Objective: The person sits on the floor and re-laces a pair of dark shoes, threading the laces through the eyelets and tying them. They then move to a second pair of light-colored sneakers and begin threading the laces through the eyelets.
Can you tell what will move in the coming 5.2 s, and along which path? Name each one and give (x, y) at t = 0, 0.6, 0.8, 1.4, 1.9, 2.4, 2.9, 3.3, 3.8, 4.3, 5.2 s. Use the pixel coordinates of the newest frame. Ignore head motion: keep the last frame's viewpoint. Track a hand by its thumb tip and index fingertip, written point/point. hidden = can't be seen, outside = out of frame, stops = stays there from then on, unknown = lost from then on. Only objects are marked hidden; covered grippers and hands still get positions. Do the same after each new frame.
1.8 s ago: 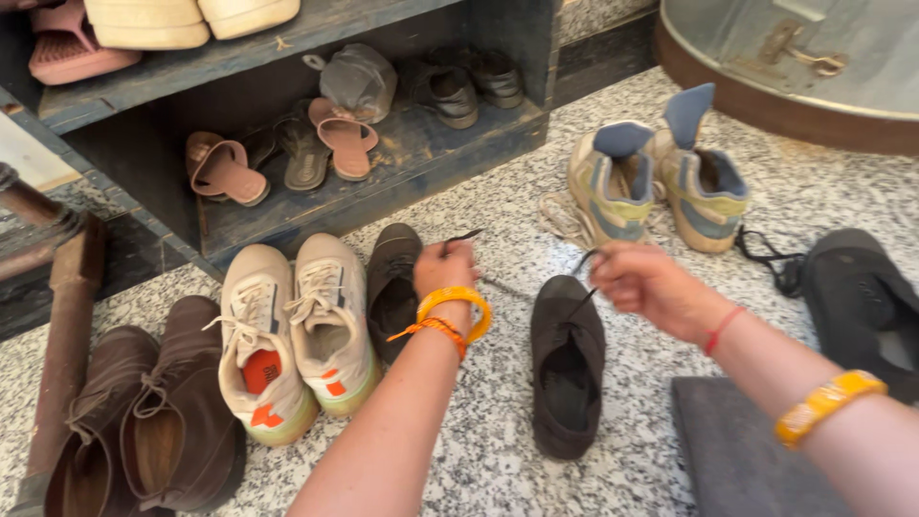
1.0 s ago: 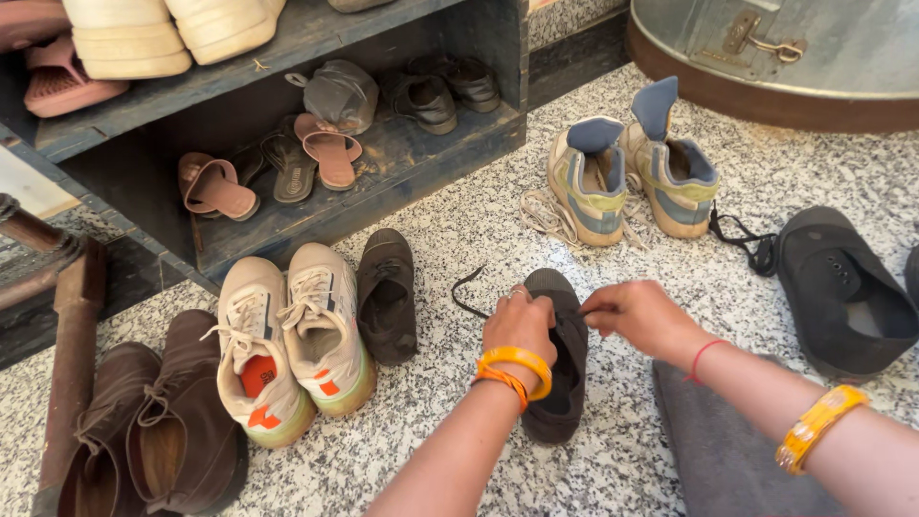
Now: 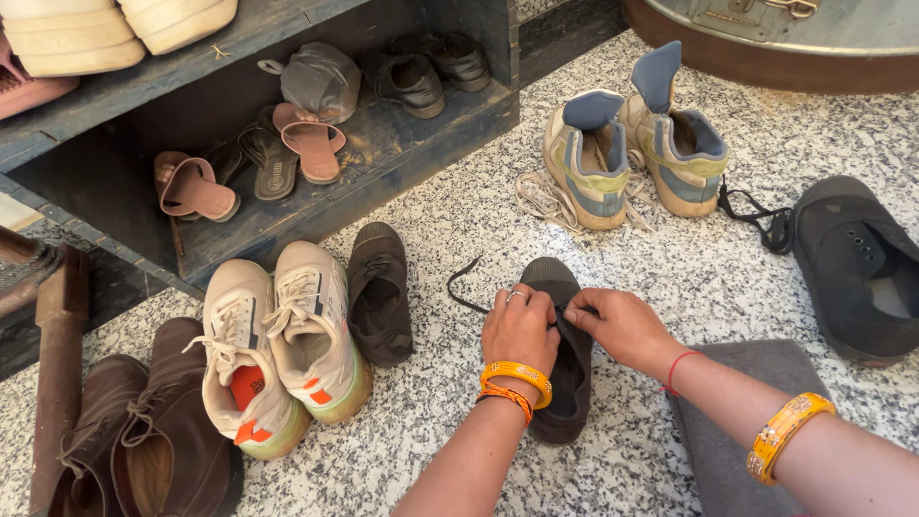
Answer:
black shoelace: (464, 292) (463, 291) (465, 291) (466, 292) (464, 293) (465, 293) (465, 295) (492, 278) (461, 299) (624, 289) (469, 295)
left hand: (554, 334)/(547, 321) (557, 330)/(555, 321) (557, 331)/(556, 322) (561, 328)/(559, 322) (564, 331)/(559, 326) (566, 330)/(562, 324) (553, 306)/(546, 296) (376, 213)/(379, 217) (588, 255)/(580, 253) (559, 319)/(552, 297) (547, 323)/(536, 309)
right hand: (570, 317)/(574, 315) (574, 320)/(571, 321) (575, 322)/(572, 318) (576, 315)/(573, 313) (574, 318)/(574, 322) (579, 315)/(574, 321) (584, 318)/(595, 316) (592, 324)/(608, 326) (589, 288)/(578, 256) (713, 171)/(686, 187) (565, 326)/(570, 326)

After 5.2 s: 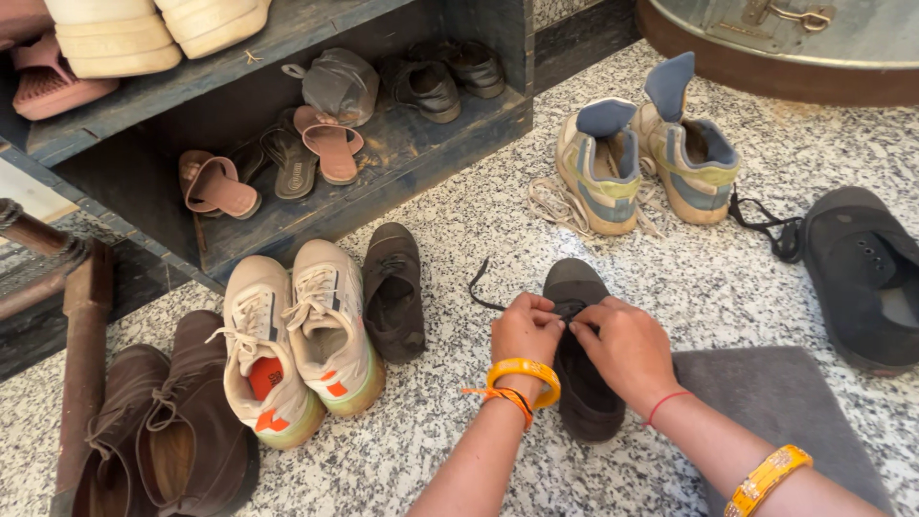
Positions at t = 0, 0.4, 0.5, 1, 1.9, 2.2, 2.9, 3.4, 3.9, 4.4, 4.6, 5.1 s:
small dark canvas shoe: (577, 352) (580, 351) (580, 352) (586, 348) (581, 349) (583, 345) (579, 356) (575, 352) (551, 354) (566, 351) stops
black shoelace: (482, 294) (485, 295) (484, 295) (483, 291) (481, 295) (481, 291) (478, 297) (481, 293) (497, 304) (506, 328) (504, 334) (500, 328)
left hand: (558, 323)/(548, 310) (558, 320)/(554, 311) (559, 321)/(560, 312) (567, 322)/(567, 315) (569, 328)/(568, 316) (568, 318)/(566, 317) (550, 316)/(546, 313) (556, 312)/(550, 311) (380, 221)/(394, 227) (464, 296)/(458, 295) (465, 285)/(456, 275) (492, 243)/(488, 242)
right hand: (576, 327)/(581, 326) (577, 320)/(586, 322) (576, 322)/(584, 323) (579, 321)/(579, 320) (580, 320)/(595, 303) (583, 318)/(600, 302) (574, 328)/(569, 317) (567, 328)/(570, 320) (569, 345)/(565, 330) (575, 342)/(562, 299) (566, 326)/(570, 295) (577, 310)/(578, 301)

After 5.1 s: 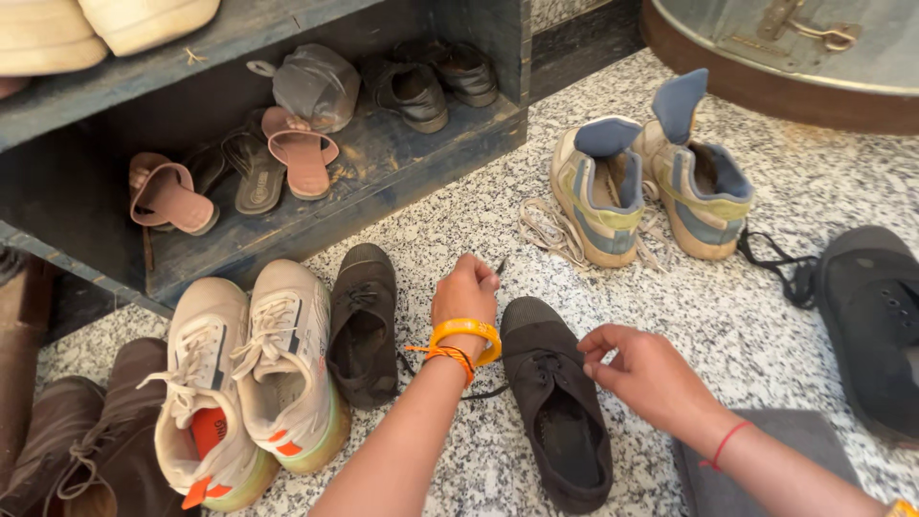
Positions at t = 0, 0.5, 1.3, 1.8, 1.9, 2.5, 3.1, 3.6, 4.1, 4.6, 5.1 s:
small dark canvas shoe: (556, 402) (556, 402) (577, 403) (574, 405) (572, 404) (570, 404) (565, 404) (564, 410) (560, 410) (573, 408) (575, 412)
black shoelace: (494, 375) (524, 426) (596, 322) (440, 394) (438, 394) (438, 393) (436, 389) (435, 391) (575, 341) (569, 339) (575, 334)
left hand: (488, 276)/(483, 274) (585, 270)/(577, 261) (567, 403)/(538, 349) (553, 395)/(538, 374) (551, 395)/(537, 374) (550, 394)/(536, 378) (546, 389)/(532, 375) (544, 388)/(531, 369) (544, 388)/(544, 373) (554, 378)/(548, 369) (551, 373)/(545, 364)
right hand: (585, 367)/(586, 353) (597, 292)/(585, 262) (675, 227)/(667, 223) (561, 367)/(561, 359) (559, 368)/(558, 361) (563, 369)/(562, 365) (557, 370)/(558, 372) (550, 367)/(532, 349) (572, 415)/(579, 379) (579, 400)/(581, 392) (571, 381)/(579, 381)

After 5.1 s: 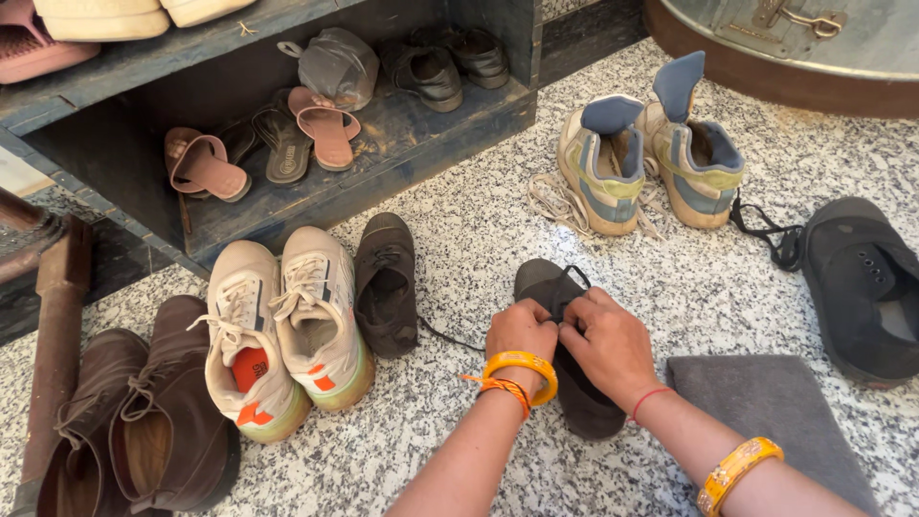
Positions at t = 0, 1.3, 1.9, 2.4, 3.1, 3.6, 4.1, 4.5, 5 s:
small dark canvas shoe: (569, 353) (556, 338) (551, 329) (554, 330) (556, 333) (557, 332) (543, 336) (581, 328) (581, 328)
black shoelace: (569, 286) (545, 292) (537, 295) (463, 339) (462, 342) (557, 308) (601, 292) (588, 298) (584, 306)
left hand: (548, 322)/(542, 316) (526, 250)/(534, 240) (511, 230)/(519, 232) (552, 305)/(548, 303) (551, 310)/(543, 306) (561, 315)/(552, 302) (551, 334)/(548, 309) (532, 316)/(535, 301) (529, 312)/(526, 303)
right hand: (565, 324)/(572, 324) (573, 291)/(576, 281) (562, 321)/(571, 304) (574, 307)/(572, 305) (573, 313)/(569, 308) (567, 305)/(564, 309) (805, 224)/(791, 223) (633, 302)/(621, 278) (620, 308)/(624, 305)

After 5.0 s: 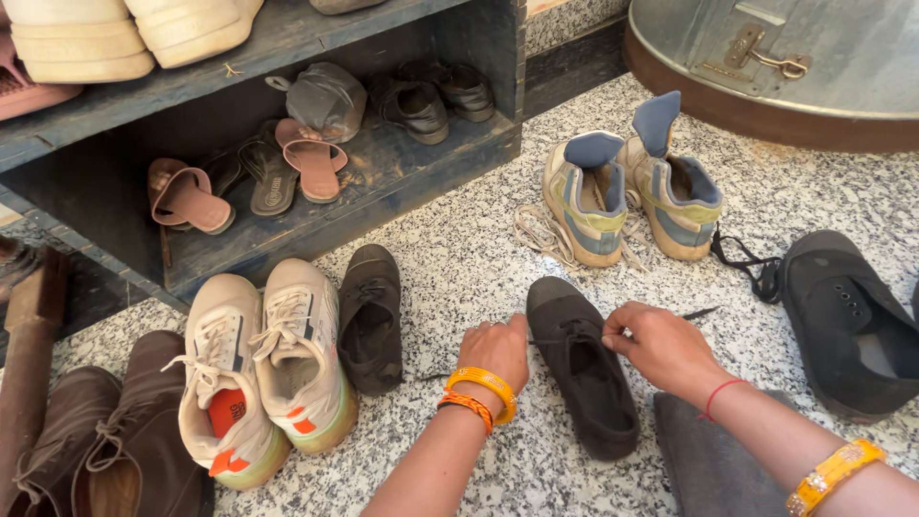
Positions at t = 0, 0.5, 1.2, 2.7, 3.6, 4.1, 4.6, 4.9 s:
black shoelace: (573, 336) (565, 314) (583, 300) (583, 335) (579, 331) (572, 325) (548, 327) (552, 325)
left hand: (518, 343)/(515, 334) (570, 309)/(559, 319) (569, 289)/(580, 276) (566, 320)/(559, 313) (518, 334)/(502, 335) (508, 332)/(494, 337) (524, 336)/(518, 328) (538, 314)/(528, 323)
right hand: (608, 339)/(612, 336) (581, 293)/(573, 285) (609, 310)/(608, 305) (567, 320)/(567, 315) (637, 332)/(637, 326) (631, 287)/(623, 289) (580, 347)/(571, 326) (577, 321)/(582, 319)

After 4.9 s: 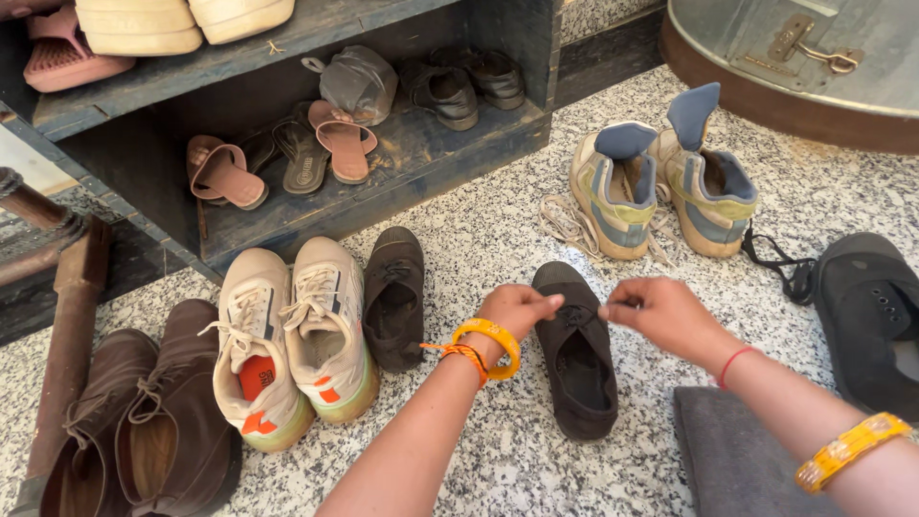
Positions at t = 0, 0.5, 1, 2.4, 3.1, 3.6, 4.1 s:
black shoelace: (576, 317) (583, 307) (588, 301) (576, 304) (576, 311) (574, 314) (579, 324)
left hand: (562, 305)/(552, 314) (575, 299)/(579, 301) (574, 300)/(573, 289) (573, 308)/(567, 282) (564, 298)/(566, 287) (544, 305)/(539, 282) (545, 305)/(549, 297)
right hand: (603, 314)/(608, 313) (587, 313)/(583, 292) (607, 300)/(601, 292) (587, 305)/(587, 299) (586, 311)/(587, 299) (601, 327)/(602, 301) (616, 343)/(616, 325)

